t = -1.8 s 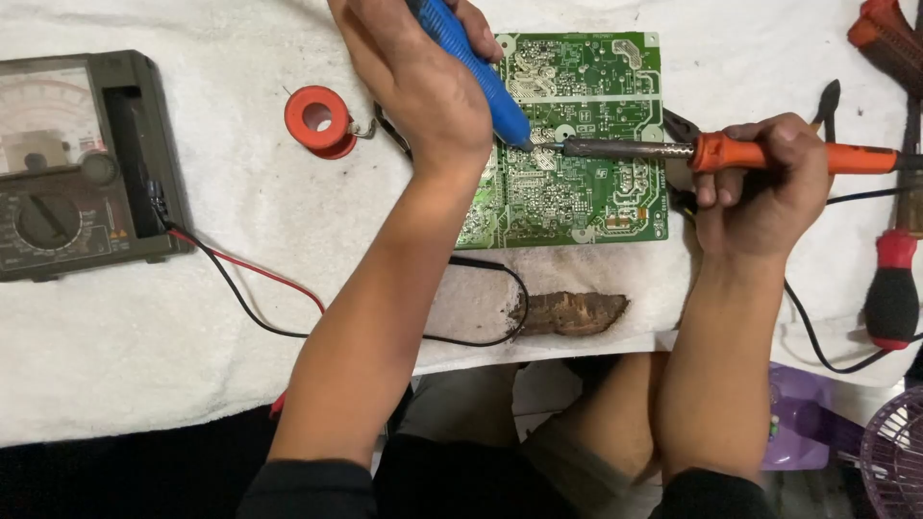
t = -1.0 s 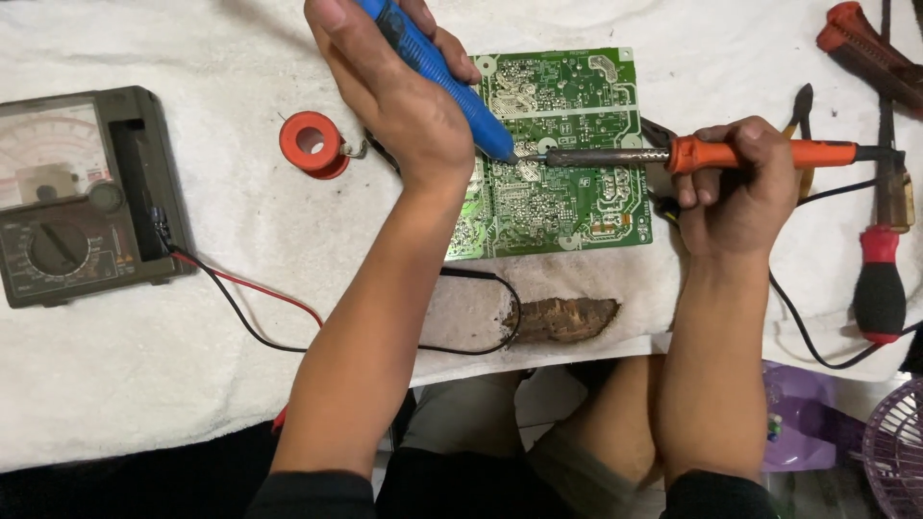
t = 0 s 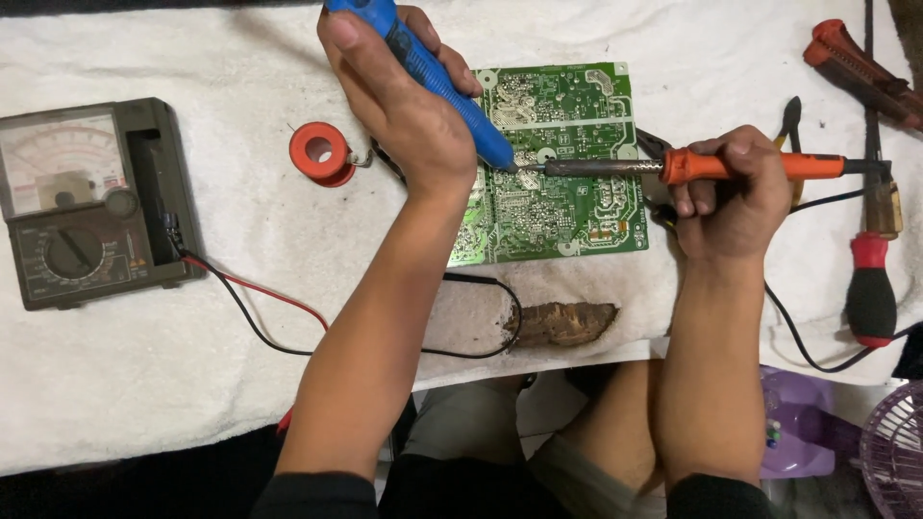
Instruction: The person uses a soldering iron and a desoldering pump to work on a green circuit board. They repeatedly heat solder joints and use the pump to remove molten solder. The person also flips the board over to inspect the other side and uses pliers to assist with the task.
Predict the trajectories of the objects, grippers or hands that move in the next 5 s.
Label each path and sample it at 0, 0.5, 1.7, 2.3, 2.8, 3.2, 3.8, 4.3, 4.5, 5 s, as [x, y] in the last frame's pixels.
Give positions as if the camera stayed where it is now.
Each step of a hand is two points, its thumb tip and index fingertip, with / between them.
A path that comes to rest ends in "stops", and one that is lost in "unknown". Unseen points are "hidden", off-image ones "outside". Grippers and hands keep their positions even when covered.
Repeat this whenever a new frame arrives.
orange soldering iron: [692, 166] [691, 164] [691, 166] [698, 169] [762, 289] [553, 501] [846, 245] [800, 184] [773, 161] [754, 180]
blue desoldering pump: [411, 61] [402, 55] [427, 69] [418, 60] [542, 432] [432, 487] [158, 145] [374, 62] [441, 103] [429, 64]
left hand: [336, 29]/[389, 9] [322, 47]/[400, 27] [416, 121]/[416, 9] [395, 95]/[414, 12] [548, 470]/[543, 414] [511, 476]/[510, 417] outside/[29, 30] [448, 79]/[395, 35] [459, 132]/[428, 96] [456, 124]/[424, 24]
right hand: [734, 150]/[723, 174] [734, 145]/[718, 165] [735, 147]/[719, 170] [740, 152]/[731, 175] [858, 346]/[766, 267] outside/[551, 513] [879, 341]/[847, 251] [854, 245]/[822, 183] [845, 177]/[800, 156] [840, 168]/[782, 175]

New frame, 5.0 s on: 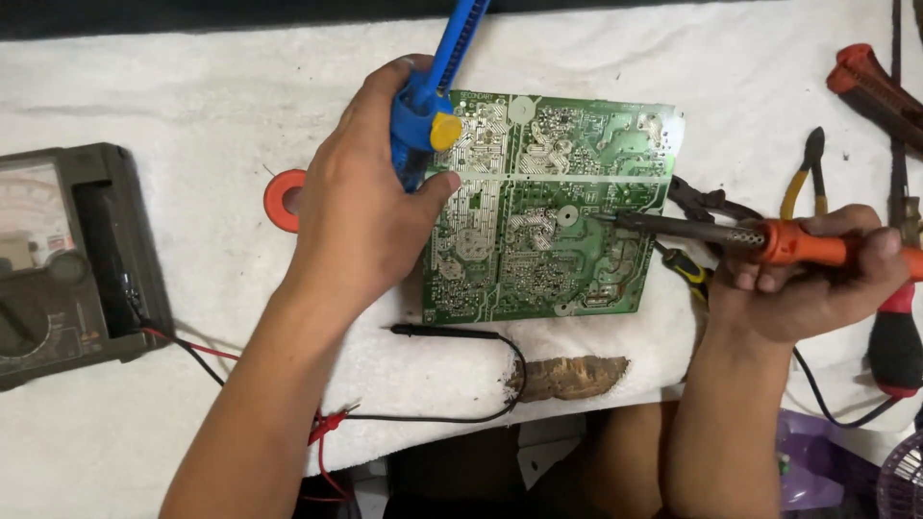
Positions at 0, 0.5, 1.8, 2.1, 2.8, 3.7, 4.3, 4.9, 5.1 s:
orange soldering iron: [786, 242] [752, 243] [775, 242] [749, 315] outside [691, 319] [696, 301] stops
blue desoldering pump: [421, 115] [429, 142] [432, 145] [472, 214] [656, 311] [448, 180] [430, 161] [415, 154] [416, 159]
left hand: [452, 180]/[415, 71] [457, 184]/[433, 89] [427, 197]/[416, 104] [447, 209]/[468, 152] [655, 301]/[693, 258] [365, 124]/[409, 103] [364, 118]/[371, 53] [357, 140]/[357, 54] [360, 146]/[359, 59]
right hand: [889, 239]/[817, 238] [855, 235]/[795, 241] [853, 269]/[810, 232] [921, 462]/[841, 331] outside [758, 365]/[725, 319] [761, 326]/[728, 302] [754, 330]/[729, 302] [754, 324]/[729, 298]

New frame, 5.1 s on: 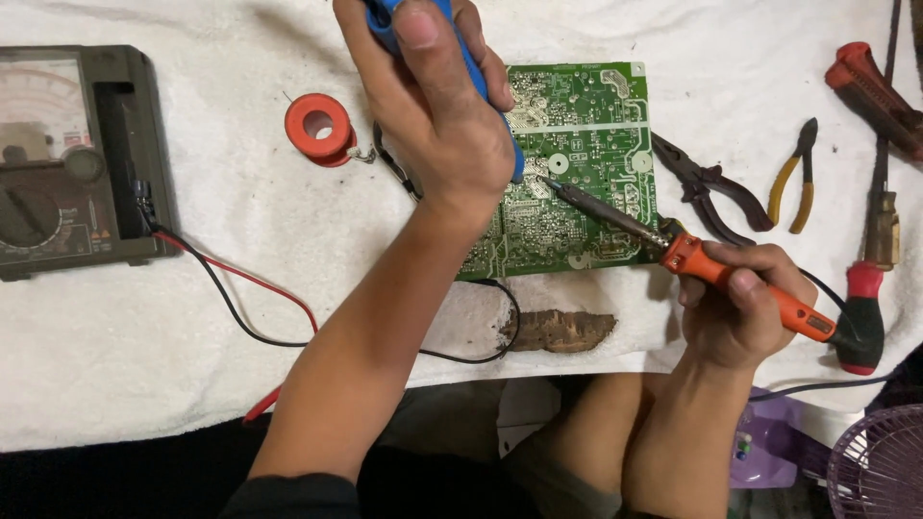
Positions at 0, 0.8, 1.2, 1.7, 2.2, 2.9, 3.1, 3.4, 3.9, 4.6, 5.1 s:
orange soldering iron: [689, 258] [682, 268] [681, 268] [681, 266] [760, 277] [659, 419] [852, 285] [698, 268] [693, 250] stops
blue desoldering pump: [454, 50] [417, 40] [441, 47] [441, 72] [399, 83] [546, 464] [539, 424] [399, 37] [427, 69] [450, 95] [450, 89]
left hand: [410, 17]/outside [366, 45]/outside [403, 60]/outside [430, 98]/[434, 10] [326, 127]/outside [553, 491]/[559, 432] [566, 506]/[538, 392] outside unknown
right hand: [738, 279]/[717, 256] [725, 296]/[709, 261] [722, 295]/[711, 261] [724, 293]/[707, 261] [823, 316]/[786, 291] [753, 512]/[690, 421] outside/[889, 280] [763, 298]/[723, 265] [763, 263]/[717, 251] [752, 257]/[720, 244] [749, 261]/[720, 245]

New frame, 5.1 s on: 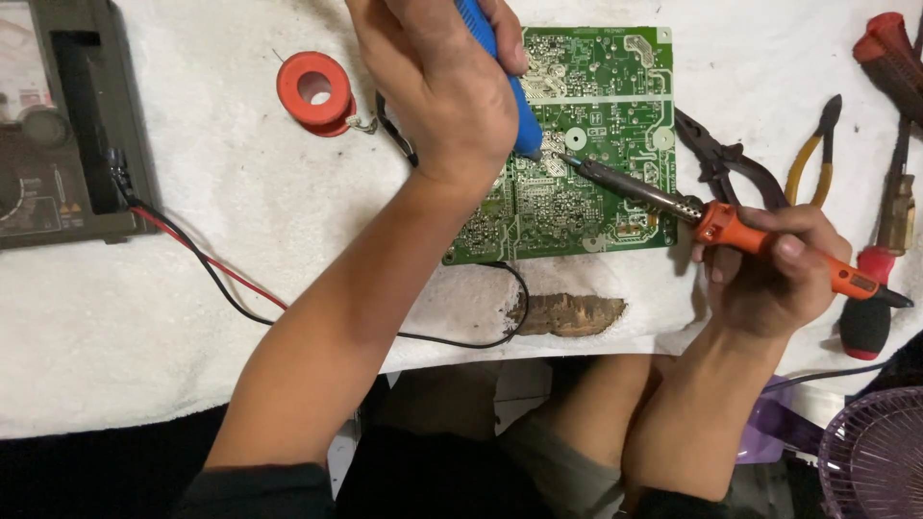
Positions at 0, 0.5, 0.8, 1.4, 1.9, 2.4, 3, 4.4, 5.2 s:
orange soldering iron: [724, 228] [718, 240] [714, 244] [709, 246] [709, 244] [704, 246] [704, 245] [794, 375] [838, 136]
blue desoldering pump: [487, 40] [489, 37] [480, 26] [475, 5] outside [487, 25] [472, 23] [511, 431] hidden
left hand: outside outside outside outside outside [477, 81]/outside [451, 63]/outside [495, 461]/[504, 406] unknown
right hand: [781, 243]/[750, 225] [772, 261]/[748, 236] [768, 269]/[740, 243] [753, 277]/[742, 246] [750, 278]/[739, 242] [747, 277]/[739, 247] [747, 276]/[739, 249] [911, 461]/[817, 378] outside/[875, 146]

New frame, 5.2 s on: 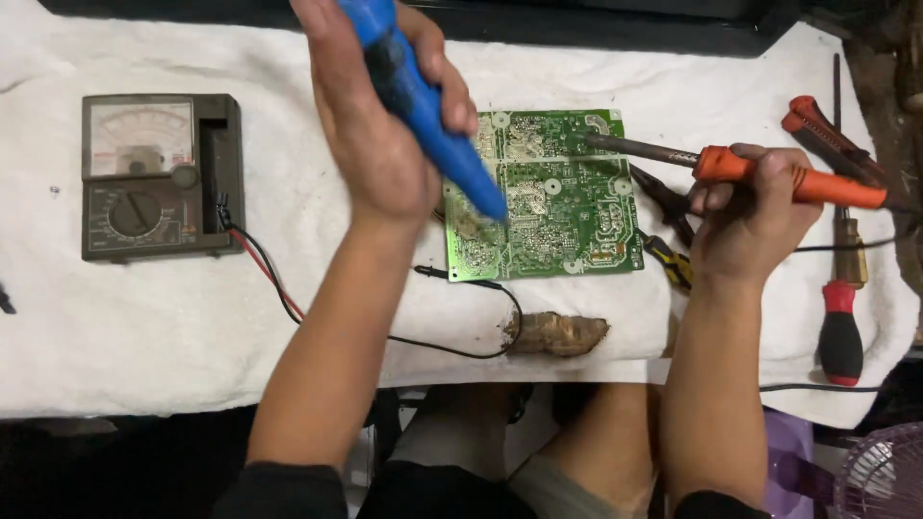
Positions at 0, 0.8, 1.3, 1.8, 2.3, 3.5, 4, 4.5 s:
orange soldering iron: [724, 166] [676, 175] [678, 180] [673, 180] [672, 183] [681, 193] [679, 203] [678, 209]
blue desoldering pump: [401, 79] [431, 97] [440, 106] [448, 105] [443, 101] [447, 102] [443, 104] [422, 112]
left hand: [335, 28]/[445, 72] [384, 47]/[412, 50] [388, 59]/[420, 57] [405, 58]/[434, 72] [405, 58]/[433, 67] [400, 62]/[424, 52] [404, 63]/[424, 54] [405, 69]/[412, 36]
right hand: [775, 154]/[754, 173] [724, 144]/[697, 188] [726, 151]/[705, 187] [720, 154]/[699, 186] [709, 156]/[700, 189] [714, 179]/[711, 190] [713, 193]/[709, 199] [706, 202]/[702, 212]

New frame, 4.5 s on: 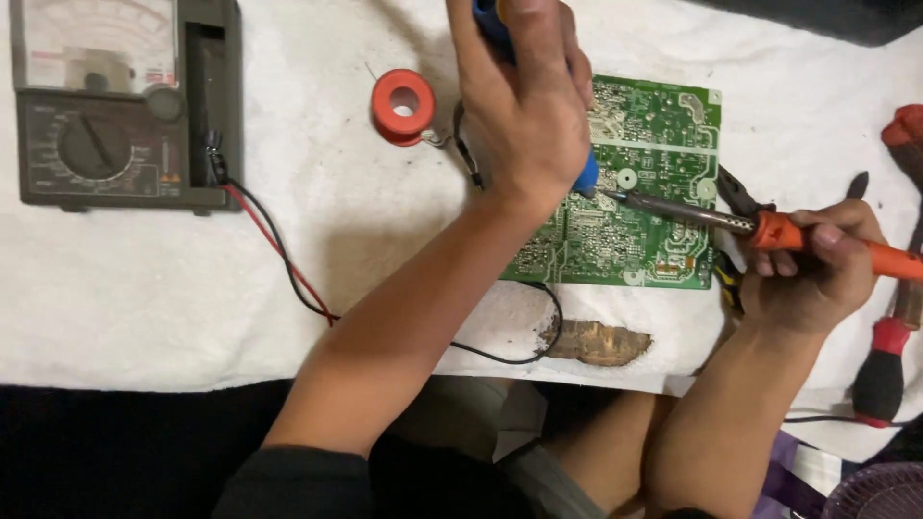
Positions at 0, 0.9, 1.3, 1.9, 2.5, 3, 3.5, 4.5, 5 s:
orange soldering iron: [779, 232] [773, 236] [772, 242] [767, 256] [766, 256] [765, 258] [865, 249] outside outside
blue desoldering pump: [526, 72] [566, 65] [565, 60] [574, 60] [563, 48] [557, 46] [519, 30] [890, 381] [776, 402]
left hand: [524, 3]/outside outside outside outside [543, 64]/[564, 3] [539, 36]/[566, 33] [440, 13]/[562, 30] [830, 377]/[869, 349] [831, 431]/[815, 383]
right hand: [821, 232]/[809, 242] [816, 232]/[820, 252] [813, 241]/[811, 249] [803, 263]/[801, 260] [801, 265]/[797, 259] [805, 262]/[800, 259] outside/[900, 261] outside outside

